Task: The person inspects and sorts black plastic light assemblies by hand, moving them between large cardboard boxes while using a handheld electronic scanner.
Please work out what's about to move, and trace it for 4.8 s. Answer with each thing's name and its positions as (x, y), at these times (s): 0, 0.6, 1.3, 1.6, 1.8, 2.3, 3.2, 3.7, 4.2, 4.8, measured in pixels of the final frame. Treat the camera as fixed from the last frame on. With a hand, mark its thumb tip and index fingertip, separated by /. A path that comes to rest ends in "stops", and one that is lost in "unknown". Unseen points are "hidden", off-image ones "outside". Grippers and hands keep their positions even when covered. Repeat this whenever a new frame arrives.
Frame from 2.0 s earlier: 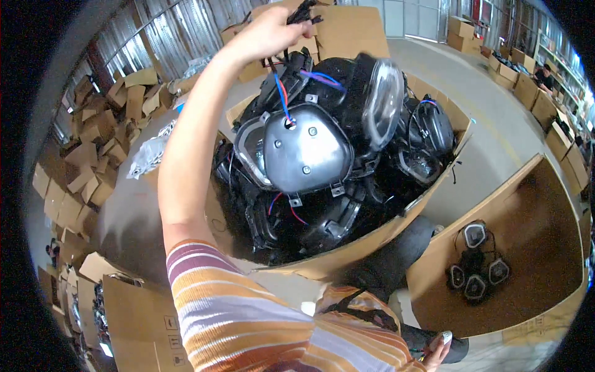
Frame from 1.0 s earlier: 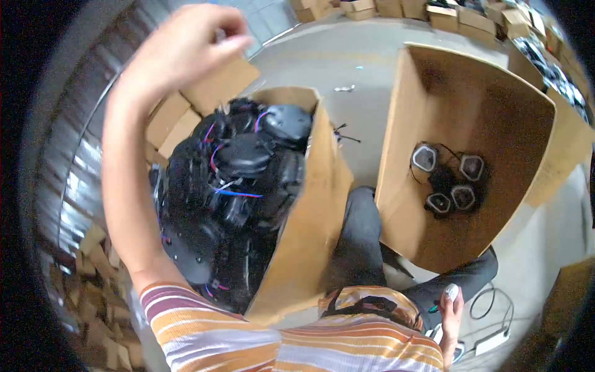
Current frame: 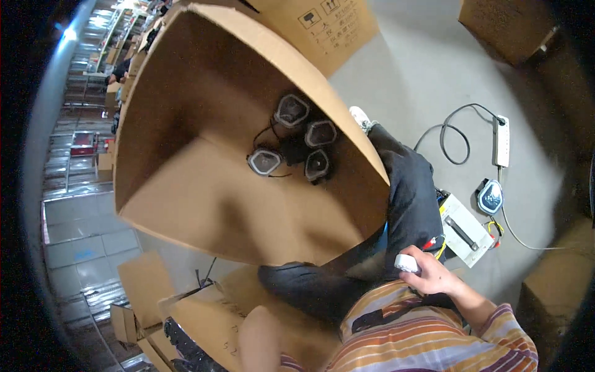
white handheld tester: (406, 264) (400, 257) (394, 239) (399, 244) (398, 247) (407, 238) (421, 235) (470, 221) (450, 223) (412, 249)
black wired light assembly: (294, 149) (294, 149) (295, 146) (295, 179) (307, 194) (338, 209) (344, 206) (370, 208) (351, 207) (285, 185)
left hand: outside (276, 186)/(278, 186) (281, 168)/(283, 166) (301, 168)/(301, 161) (315, 196)/(318, 189) (363, 241)/(368, 235) (380, 247)/(382, 242) (430, 242)/(431, 237) (376, 232)/(373, 226) (281, 147)/(275, 146)
right hand: (403, 276)/(402, 261) (398, 267)/(396, 248) (387, 252)/(394, 234) (393, 256)/(397, 240) (395, 260)/(396, 243) (399, 255)/(397, 233) (412, 252)/(411, 228) (469, 223)/(468, 214) (442, 240)/(445, 221) (402, 261)/(410, 242)

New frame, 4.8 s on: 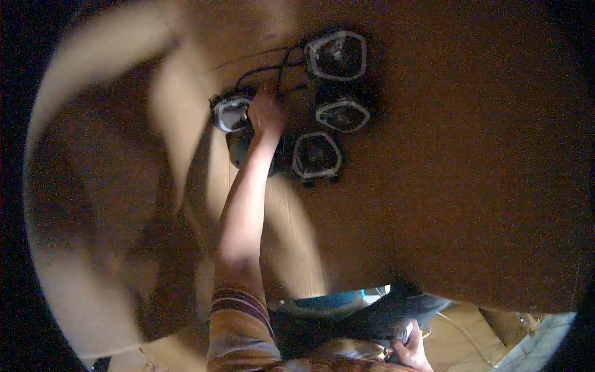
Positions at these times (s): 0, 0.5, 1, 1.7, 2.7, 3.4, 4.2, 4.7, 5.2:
white handheld tester: (404, 332) (403, 338) (392, 325) (413, 346) (429, 363) (416, 363) (431, 354) (413, 341) (400, 325)
black wired light assembly: (249, 152) (278, 164) (281, 158) (370, 323) (382, 340) (367, 334) (370, 338) (251, 205) (247, 157)
black wired light assembly: (337, 56) (337, 56) (335, 67) (404, 312) (402, 335) (387, 327) (393, 331) (287, 214) (270, 149)
left hand: (283, 95)/(273, 85) (269, 93)/(266, 85) (294, 102)/(298, 94) (398, 341)/(399, 339) (384, 365)/(388, 362) (380, 370)/(381, 367) (372, 370)/(371, 362) (234, 203)/(239, 204) (269, 99)/(267, 97)
right hand: (392, 341)/(401, 322) (395, 345)/(408, 321) (387, 338)/(394, 323) (399, 357)/(410, 340) outside/(425, 359) outside/(415, 359) (427, 361)/(424, 349) (410, 347)/(408, 335) (398, 330)/(398, 316)

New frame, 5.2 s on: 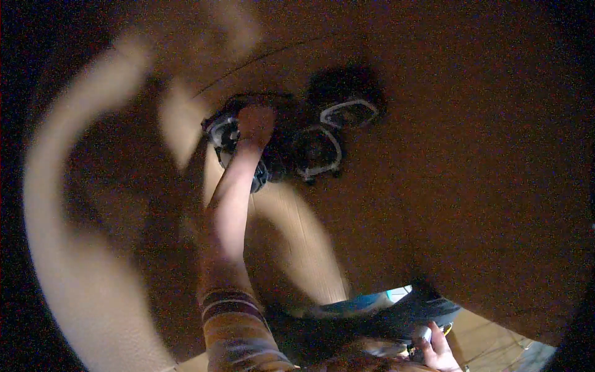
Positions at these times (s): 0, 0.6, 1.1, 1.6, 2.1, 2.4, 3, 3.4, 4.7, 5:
white handheld tester: (422, 336) (426, 332) (426, 336) (433, 346) outside outside (477, 356) (481, 349) (470, 338) (460, 332)
black wired light assembly: (255, 175) (240, 163) (232, 164) (331, 282) (407, 358) (407, 355) (393, 352) (384, 341) (304, 194) (300, 210)
black wired light assembly: (276, 163) (264, 153) (261, 154) (288, 261) (387, 360) (391, 361) (372, 347) (370, 325) (248, 182) (256, 176)
black wired light assembly: (225, 132) (225, 132) (197, 117) (344, 208) (407, 314) (402, 301) (407, 307) (420, 302) (274, 133) (284, 132)
left hand: (265, 111)/(263, 108) (260, 95)/(267, 90) (235, 87)/(234, 81) (321, 288)/(324, 264) (412, 371)/(429, 368) outside/(428, 367) (444, 363)/(455, 357) (452, 359)/(459, 351) (330, 100)/(324, 89) (366, 85)/(361, 78)
right hand: (419, 343)/(421, 325) (423, 334)/(427, 317) (419, 342)/(424, 322) (421, 357)/(429, 340) outside/(445, 369) outside/(452, 371) (468, 366)/(477, 346) (484, 353)/(483, 340) (471, 343)/(466, 333) (462, 328)/(455, 329)

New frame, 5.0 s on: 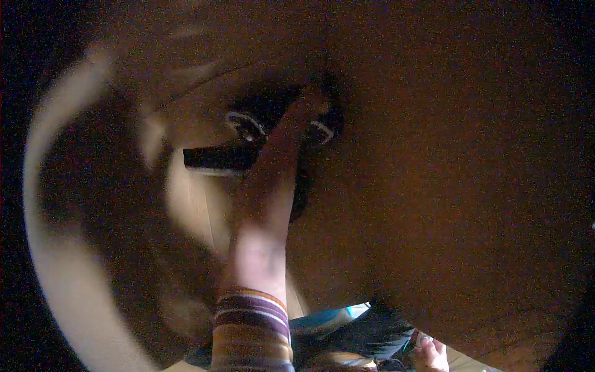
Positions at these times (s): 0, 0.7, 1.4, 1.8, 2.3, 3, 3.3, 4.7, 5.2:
white handheld tester: (425, 341) (405, 354) (400, 365) outside outside outside (435, 368) hidden hidden
black wired light assembly: (253, 180) (222, 202) (257, 288) (258, 292) (282, 309) (289, 297) (294, 290) hidden hidden
black wired light assembly: (218, 160) (226, 207) (260, 339) (305, 350) (338, 347) (337, 336) (334, 326) hidden hidden
black wired light assembly: (317, 131) (283, 196) (309, 362) outside (377, 365) (372, 349) (365, 334) hidden hidden
left hand: (330, 82)/(327, 77) (270, 229)/(275, 219) (319, 369)/(325, 368) outside outside outside/(411, 371) outside/(420, 368) unknown
right hand: (426, 337)/(419, 338) (395, 364)/(401, 349) outside/(394, 361) outside/(393, 369) outside outside/(426, 365) outside/(434, 358) outside/(417, 356) outside/(388, 352)

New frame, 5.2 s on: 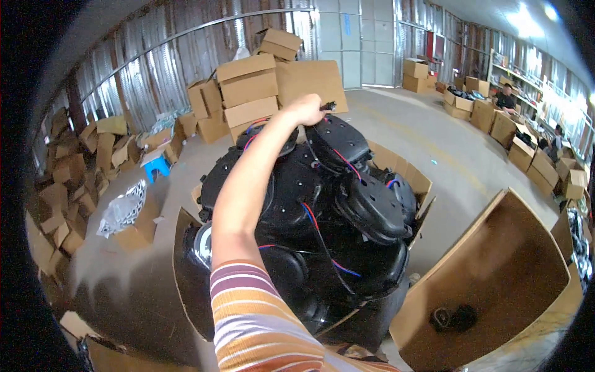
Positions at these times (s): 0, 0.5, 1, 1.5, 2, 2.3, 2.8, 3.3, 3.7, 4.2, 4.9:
black wired light assembly: (374, 206) (356, 206) (356, 206) (356, 206) (356, 206) hidden hidden hidden hidden hidden hidden
black wired light assembly: (442, 318) (442, 318) (442, 318) (442, 318) (442, 318) (442, 318) (442, 318) (429, 300) (432, 292) (431, 320) (469, 333)
left hand: (329, 112)/(320, 110) (294, 137)/(291, 133) (292, 138)/(288, 127) (495, 129)/(482, 119) (515, 309)/(512, 306) (431, 334)/(427, 333) (430, 330)/(432, 328) (441, 321)/(450, 315) (435, 320)/(439, 316) (424, 339)/(422, 338) (464, 366)/(465, 367)
right hand: (458, 367)/(458, 365) outside/(458, 368) outside outside outside outside outside outside outside outside outside

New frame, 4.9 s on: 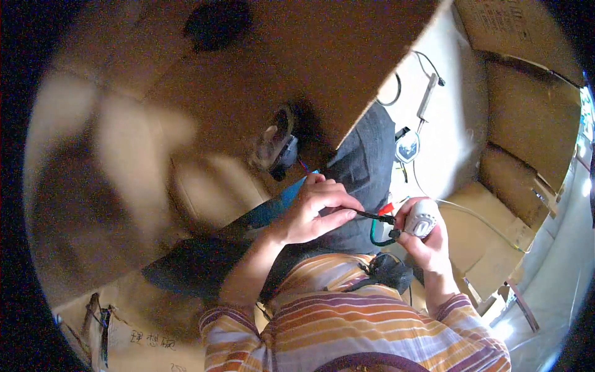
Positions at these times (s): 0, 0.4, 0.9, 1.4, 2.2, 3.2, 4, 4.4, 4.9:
white handheld tester: (421, 219) (415, 220) (405, 218) (406, 221) (404, 221) (402, 208) hidden hidden (376, 191)
black wired light assembly: (275, 144) (269, 153) (271, 160) (268, 162) (265, 149) (190, 138) (178, 86) (166, 118) (219, 150)
black wired light assembly: (218, 25) (218, 25) (218, 25) (218, 25) (218, 25) (218, 25) (218, 25) (198, 67) (263, 146)
left hand: (353, 219)/(356, 216) (338, 217)/(348, 212) (330, 212)/(341, 206) (329, 217)/(341, 213) (336, 226)/(343, 218) (194, 116)/(197, 105) (215, 115)/(216, 104) (210, 87)/(211, 81) (261, 167)/(259, 160)
right hand: (401, 239)/(402, 214) (396, 243)/(396, 215) (386, 234)/(385, 208) (388, 239)/(389, 215) (386, 236)/(390, 212) (408, 205)/(395, 199) (376, 235)/(374, 233) (380, 215)/(379, 215) (379, 202)/(381, 195)

